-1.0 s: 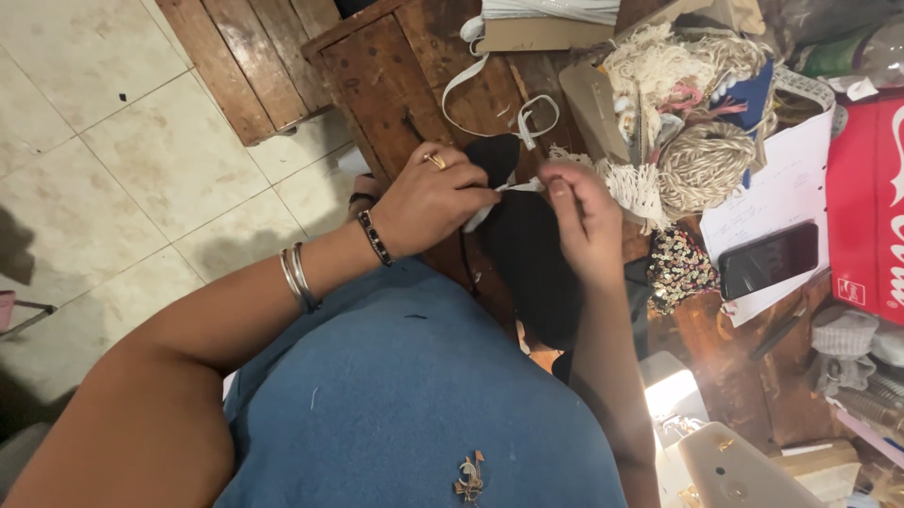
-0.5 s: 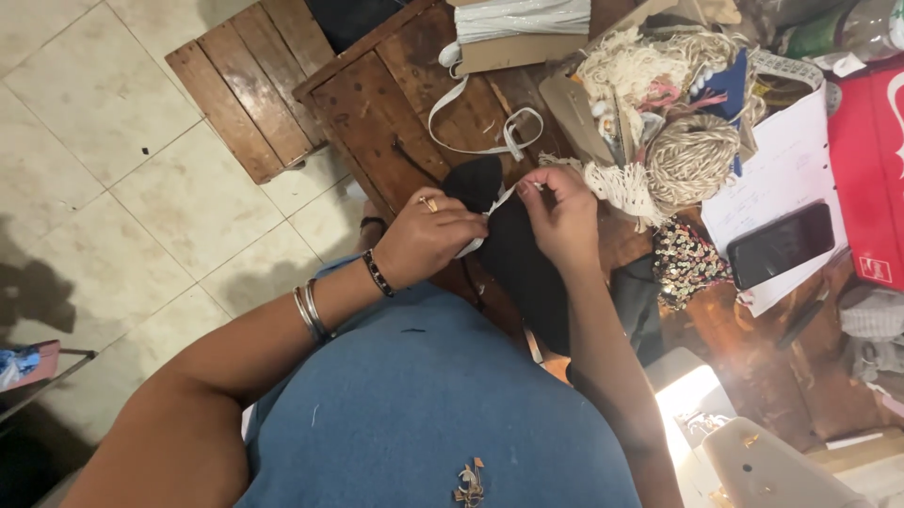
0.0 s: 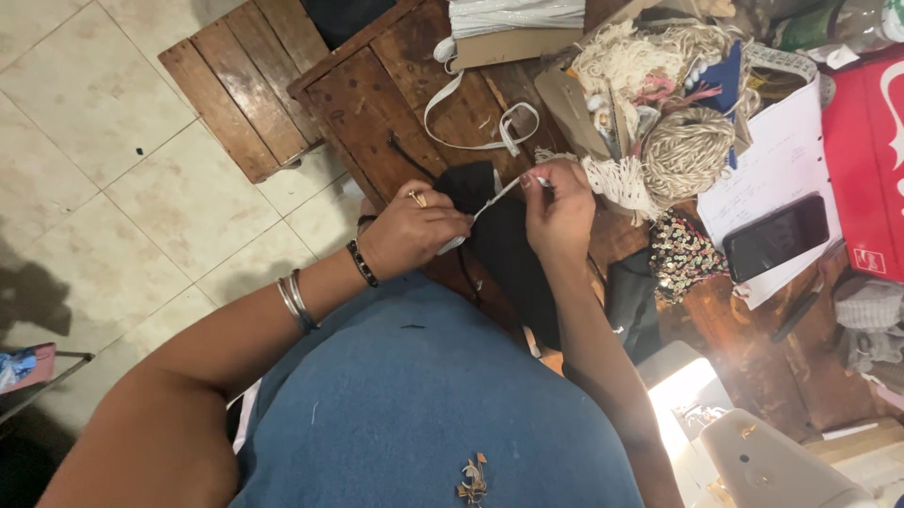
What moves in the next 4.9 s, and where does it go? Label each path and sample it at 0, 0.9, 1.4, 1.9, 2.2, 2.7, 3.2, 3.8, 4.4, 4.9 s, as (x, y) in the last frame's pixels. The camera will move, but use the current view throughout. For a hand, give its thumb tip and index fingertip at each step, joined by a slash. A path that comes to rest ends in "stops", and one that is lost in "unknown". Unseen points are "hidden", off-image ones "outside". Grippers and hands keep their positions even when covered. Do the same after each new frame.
short white elastic strip: (487, 205) (491, 215) (481, 209) (487, 214) (477, 201) (490, 210) (483, 209) (483, 205) (501, 194) (505, 183)
left hand: (465, 234)/(472, 232) (494, 208)/(496, 204) (457, 194)/(454, 194) (482, 225)/(492, 214) (473, 210)/(478, 210) (479, 216)/(487, 216) (470, 212)/(472, 199) (443, 234)/(445, 223) (475, 202)/(479, 193) (483, 202)/(487, 192)
right hand: (526, 176)/(529, 178) (506, 222)/(503, 199) (505, 233)/(507, 226) (488, 204)/(489, 188) (483, 221)/(480, 202) (495, 211)/(494, 205) (494, 210)/(497, 206) (525, 179)/(532, 181) (508, 215)/(521, 165) (511, 175)/(524, 146)

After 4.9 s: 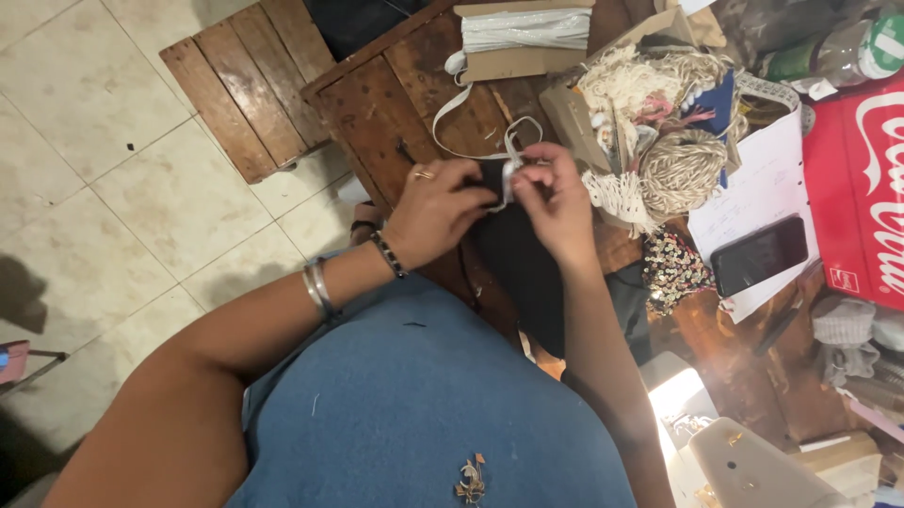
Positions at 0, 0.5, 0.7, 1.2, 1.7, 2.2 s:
short white elastic strip: (507, 190) (502, 209) (492, 215) (488, 212) (492, 209) (494, 217)
left hand: (485, 207)/(489, 198) (493, 195)/(482, 171) (489, 189)/(483, 174) (474, 183)/(471, 158) (479, 213)/(472, 207) (465, 210)/(457, 214)
right hand: (513, 183)/(526, 155) (528, 183)/(543, 211) (505, 202)/(511, 198) (518, 181)/(515, 159) (504, 206)/(504, 200) (523, 220)/(531, 226)

